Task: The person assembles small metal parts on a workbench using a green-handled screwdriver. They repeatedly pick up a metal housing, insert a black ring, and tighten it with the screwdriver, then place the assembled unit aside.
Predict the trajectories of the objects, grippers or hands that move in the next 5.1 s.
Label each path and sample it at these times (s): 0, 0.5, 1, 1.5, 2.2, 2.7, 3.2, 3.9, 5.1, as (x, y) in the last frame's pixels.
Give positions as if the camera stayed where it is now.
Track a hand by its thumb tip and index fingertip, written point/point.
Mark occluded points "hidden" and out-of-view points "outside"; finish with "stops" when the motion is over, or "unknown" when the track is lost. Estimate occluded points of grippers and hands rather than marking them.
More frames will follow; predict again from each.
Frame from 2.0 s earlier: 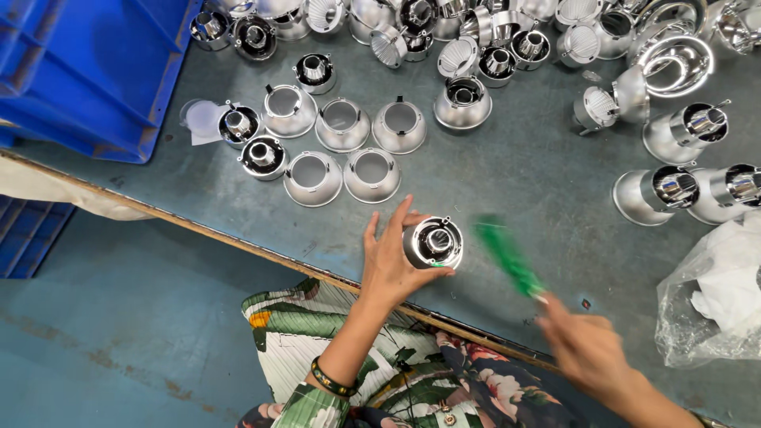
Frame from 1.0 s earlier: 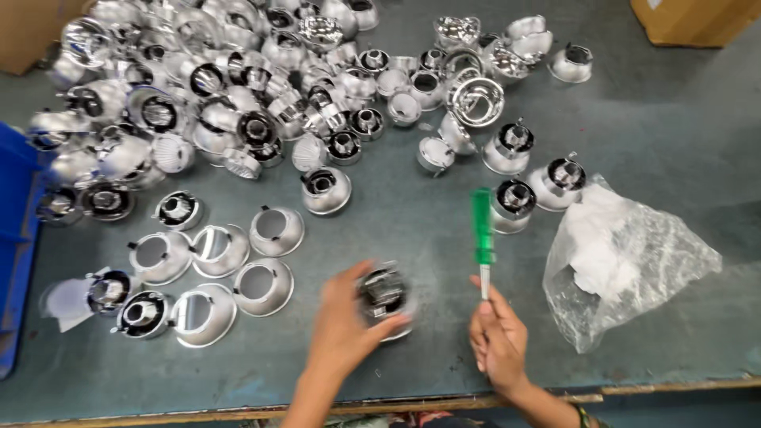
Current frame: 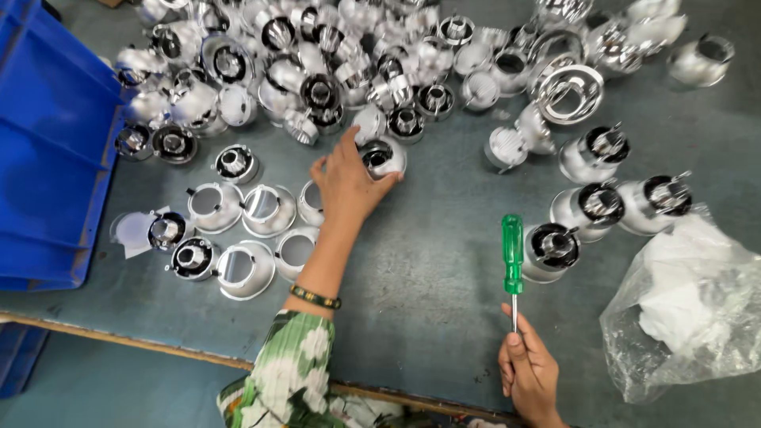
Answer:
green-handled screwdriver: (512, 276) (514, 280) (529, 262) (529, 259) (527, 255) (514, 264) (513, 258) (518, 256) (520, 255)
silver cone housing: (383, 158) (426, 252) (437, 189) stops
silver cone housing: (312, 202) (312, 202) (312, 202) (362, 216) (422, 275) stops
silver cone housing: (297, 253) (297, 253) (297, 253) (297, 253) (297, 253) (366, 295) (365, 328) stops
silver cone housing: (269, 209) (269, 209) (269, 209) (269, 209) (269, 209) (269, 209) (274, 207) (375, 248) (361, 253)
left hand: (401, 181)/(355, 129) (445, 281)/(406, 223) (460, 204)/(414, 146) (375, 216)/(362, 183) (339, 273)/(302, 217) (378, 316)/(363, 254) (303, 213)/(261, 175) (399, 253)/(357, 201) (321, 269)/(264, 230)
right hand: (513, 337)/(507, 307) (514, 340)/(508, 312) (525, 316)/(521, 286) unknown

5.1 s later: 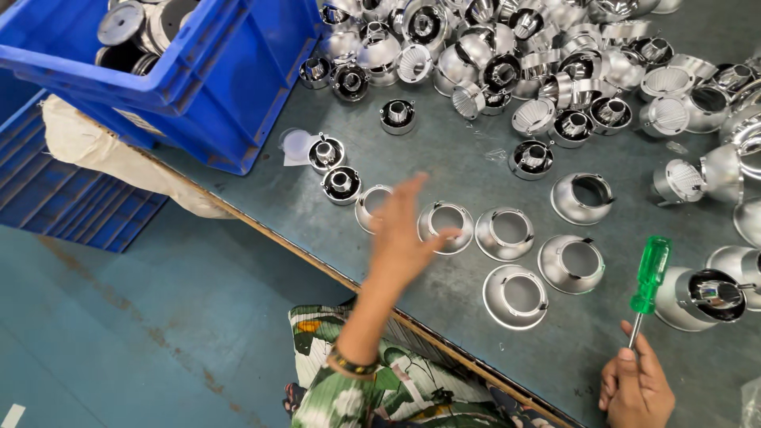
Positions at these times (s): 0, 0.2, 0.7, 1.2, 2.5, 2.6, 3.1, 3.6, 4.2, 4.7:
green-handled screwdriver: (646, 295) (639, 293) (635, 296) (619, 298) (638, 280) (654, 262) (637, 234) (617, 239) (575, 249) (570, 251)
silver cone housing: (571, 263) (571, 263) (571, 263) (571, 263) (571, 263) (571, 263) (571, 263) (571, 263) (587, 287) (601, 276)
silver cone housing: (375, 208) (385, 207) (434, 284) (422, 247) stops
chrome and black ring insert: (530, 158) (530, 158) (530, 158) (530, 158) (563, 339) (542, 377) (495, 318) (559, 298) (568, 294) (566, 289)
left hand: (450, 232)/(416, 179) (401, 217)/(368, 175) (446, 301)/(414, 250) (521, 194)/(523, 147) (555, 381)/(556, 302) (541, 408)/(536, 321) (493, 350)/(492, 278) (568, 333)/(556, 262) (575, 324)/(569, 257) (571, 321)/(572, 255)
right hand: (623, 352)/(624, 326) (620, 350)/(621, 326) (614, 354)/(615, 325) (603, 356)/(603, 329) (612, 333)/(620, 309) (625, 317)/(632, 293) (621, 290)/(622, 267) (599, 297)/(609, 270) (575, 319)/(582, 283) (574, 318)/(580, 284)

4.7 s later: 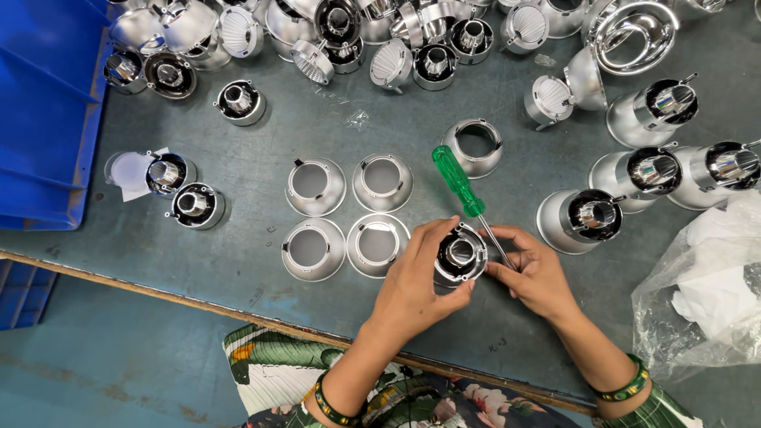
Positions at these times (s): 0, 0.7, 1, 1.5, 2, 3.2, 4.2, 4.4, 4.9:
green-handled screwdriver: (468, 200) (466, 200) (464, 201) (478, 207) (480, 197) (536, 326) (504, 294) (526, 267) (635, 260)
silver cone housing: (461, 252) (460, 254) (461, 250) (460, 250) (459, 250) (437, 294) (451, 283) (446, 283) (516, 264)
chrome and black ring insert: (459, 252) (456, 251) (457, 253) (464, 263) (465, 253) (446, 281) (457, 283) (450, 284) (524, 259)
left hand: (469, 283)/(453, 217) (479, 286)/(447, 214) (490, 285)/(455, 215) (485, 275)/(462, 229) (487, 276)/(457, 221) (444, 315)/(438, 245) (477, 310)/(438, 256) (473, 311)/(436, 257) (534, 294)/(520, 229)
right hand: (486, 267)/(485, 230) (484, 266)/(482, 231) (484, 266)/(480, 233) (494, 267)/(490, 237) (505, 257)/(499, 232) (595, 372)/(576, 336) (546, 361)/(544, 322) (541, 335)/(537, 297) (605, 323)/(608, 287)

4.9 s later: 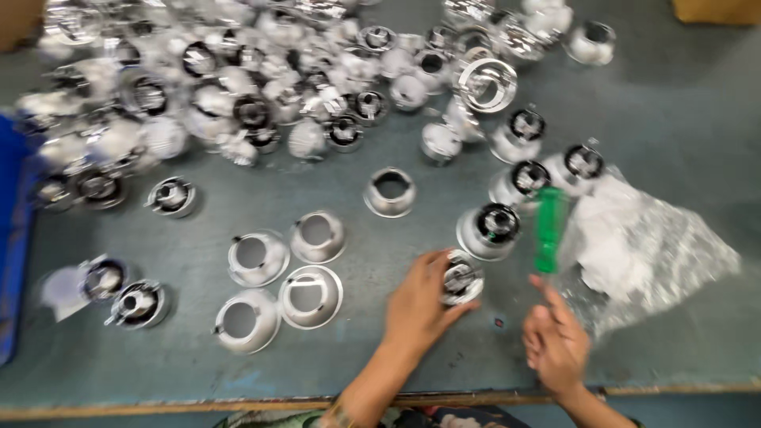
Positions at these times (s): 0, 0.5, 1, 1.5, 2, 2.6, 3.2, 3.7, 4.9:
green-handled screwdriver: (547, 252) (499, 258) (494, 254) (498, 249) (496, 253) (425, 255) (397, 265) (396, 270) (390, 280)
silver cone housing: (458, 282) (534, 229) stops
silver cone housing: (317, 237) (317, 237) (362, 244) (399, 299) (399, 299) (399, 299) (392, 319) (399, 323) (392, 329)
chrome and black ring insert: (461, 276) (554, 220) stops
chrome and black ring insert: (105, 278) (105, 278) (105, 278) (105, 278) (134, 267) (313, 301) (346, 347) (388, 324) (385, 328)
left hand: (476, 304)/(447, 250) (412, 205)/(392, 154) (373, 254)/(353, 220) (310, 244)/(267, 203) (163, 256)/(128, 245) (296, 301)/(307, 265) (371, 357)/(336, 312) (419, 343)/(377, 289) (415, 358)/(385, 295)
right hand: (541, 313)/(536, 281) (512, 313)/(502, 285) (503, 307)/(496, 280) (508, 304)/(500, 277) (506, 306)/(498, 280) (436, 325)/(434, 284) (419, 319)/(410, 297) (422, 337)/(413, 296) (417, 347)/(405, 301)

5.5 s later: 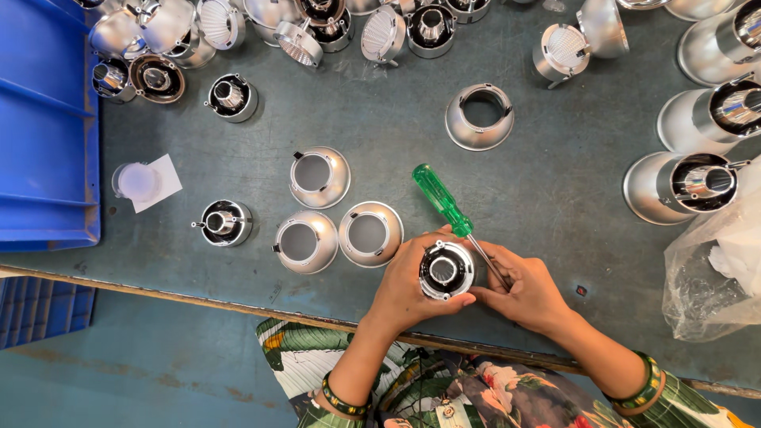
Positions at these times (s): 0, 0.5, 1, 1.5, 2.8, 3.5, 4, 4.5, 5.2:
green-handled screwdriver: (455, 219) (463, 222) (475, 218) (524, 227) (512, 270) (557, 249) (531, 275) (510, 262) (514, 263)
chrome and black ring insert: (445, 270) (449, 274) (456, 273) (452, 264) (446, 270) (457, 279) (456, 280) (457, 279) (435, 267)
left hand: (473, 301)/(450, 238) (475, 298)/(457, 242) (478, 294)/(459, 239) (490, 279)/(443, 227) (473, 290)/(422, 223) (499, 295)/(445, 242) (500, 300)/(442, 242) (498, 298)/(443, 241) (457, 290)/(419, 218)
right hand: (471, 294)/(469, 238) (482, 292)/(475, 247) (492, 290)/(486, 248) (542, 298)/(546, 252) (550, 323)/(534, 276) (561, 322)/(559, 277) (569, 343)/(570, 302) (541, 320)/(533, 281) (546, 318)/(535, 278)

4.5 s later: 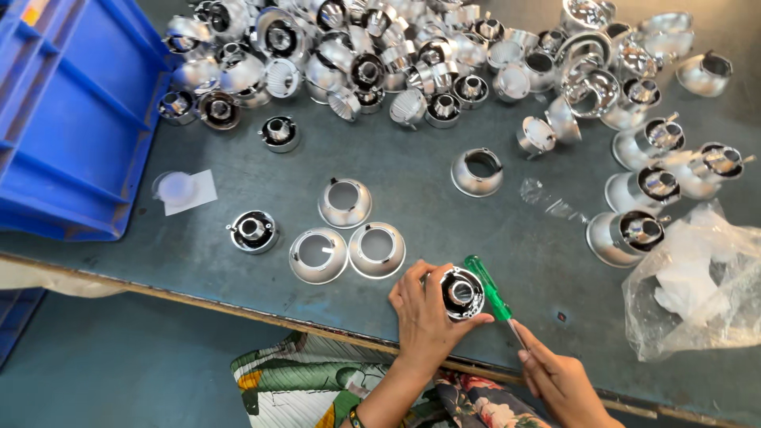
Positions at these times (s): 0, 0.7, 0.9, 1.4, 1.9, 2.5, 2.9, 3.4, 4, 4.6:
green-handled screwdriver: (496, 303) (500, 302) (512, 284) (493, 263) (498, 276) (502, 278) (510, 292) (510, 282) (500, 275) (525, 323)
silver cone housing: (457, 295) (444, 290) (445, 286) (446, 288) (444, 288) (442, 289) (447, 277) (454, 288) stops
chrome and black ring insert: (461, 292) (446, 277) (448, 279) (450, 280) (448, 280) (445, 281) (449, 264) (458, 283) stops
left hand: (492, 319)/(446, 266) (457, 310)/(429, 242) (467, 314)/(425, 248) (466, 307)/(431, 255) (462, 308)/(429, 256) (459, 311)/(428, 250) (470, 303)/(431, 251) (475, 309)/(441, 260) (475, 310)/(440, 260) (463, 310)/(444, 243)
right hand: (524, 358)/(516, 322) (529, 353)/(518, 318) (544, 343)/(538, 304) (533, 311)/(525, 271) (532, 328)/(524, 290) (537, 320)/(524, 286) (548, 340)/(528, 305) (539, 340)/(533, 299) (535, 323)/(529, 286) (580, 358)/(557, 327)

